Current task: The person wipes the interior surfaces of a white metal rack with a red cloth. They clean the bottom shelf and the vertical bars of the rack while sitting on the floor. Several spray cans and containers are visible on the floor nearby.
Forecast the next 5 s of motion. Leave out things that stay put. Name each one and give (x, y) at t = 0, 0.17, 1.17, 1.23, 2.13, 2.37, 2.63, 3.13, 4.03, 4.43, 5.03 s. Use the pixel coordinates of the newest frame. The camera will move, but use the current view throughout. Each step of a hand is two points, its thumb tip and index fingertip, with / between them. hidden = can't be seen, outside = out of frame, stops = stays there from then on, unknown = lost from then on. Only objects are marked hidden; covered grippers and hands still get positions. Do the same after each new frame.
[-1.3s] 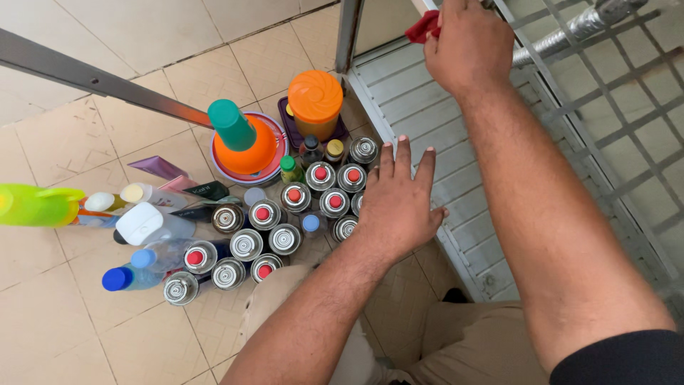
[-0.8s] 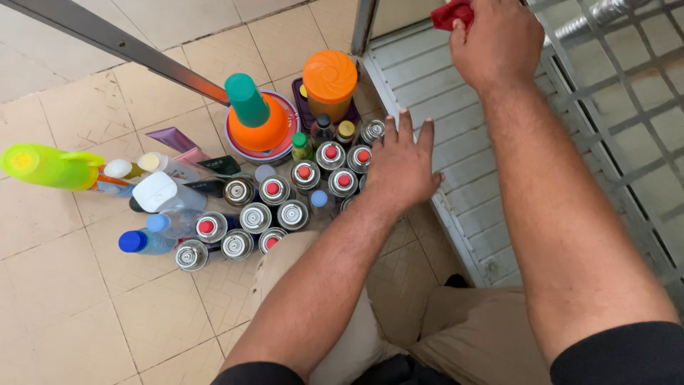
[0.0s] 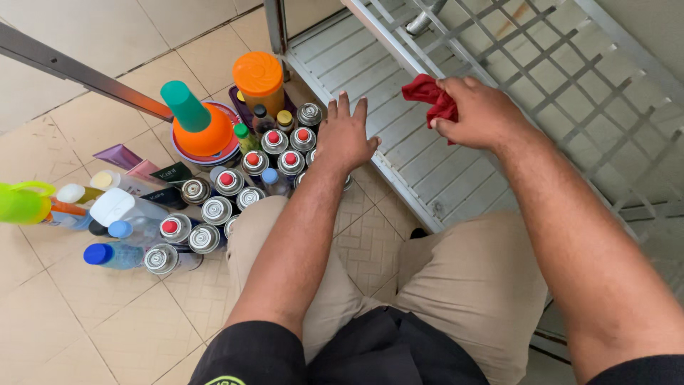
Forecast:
red cloth: (432, 98) (429, 87) outside outside (410, 45) (442, 79) (442, 83) (405, 55) (516, 155) (542, 183) (579, 225)
left hand: (377, 143)/(361, 97) (373, 146)/(357, 98) (365, 122)/(343, 73) (365, 123)/(343, 74) (373, 127)/(352, 82) (373, 127)/(351, 84) (375, 129)/(352, 83) (374, 130)/(354, 83) (415, 118)/(409, 72) (523, 138)/(508, 120) (509, 144)/(490, 137)
right hand: (434, 123)/(445, 91) (431, 107)/(450, 84) outside outside (412, 59)/(434, 49) (441, 93)/(467, 81) (444, 101)/(470, 85) (420, 72)/(429, 53) (514, 164)/(530, 163) (494, 147)/(501, 141) (584, 231)/(594, 241)

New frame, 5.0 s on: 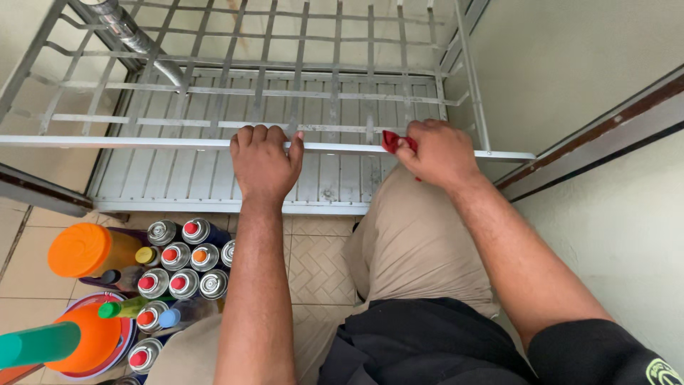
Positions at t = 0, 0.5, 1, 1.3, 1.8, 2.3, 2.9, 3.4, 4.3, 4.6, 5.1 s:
red cloth: (397, 142) (427, 143) (315, 136) (344, 141) (430, 138) (315, 132) (345, 136) (454, 110) (447, 65) (458, 101) (455, 93)
left hand: (298, 135)/(283, 141) (299, 136)/(284, 142) (291, 131)/(279, 138) (291, 134)/(278, 141) (293, 137)/(280, 143) (289, 129)/(280, 136) stops
right hand: (402, 145)/(416, 144) (435, 146)/(443, 143) (324, 138)/(335, 130) (352, 143)/(362, 135) (440, 146)/(449, 145) (328, 132)/(338, 132) (350, 137)/(367, 137) (459, 124)/(474, 96) (455, 72)/(465, 58) (462, 113)/(475, 98) (461, 103)/(470, 84)

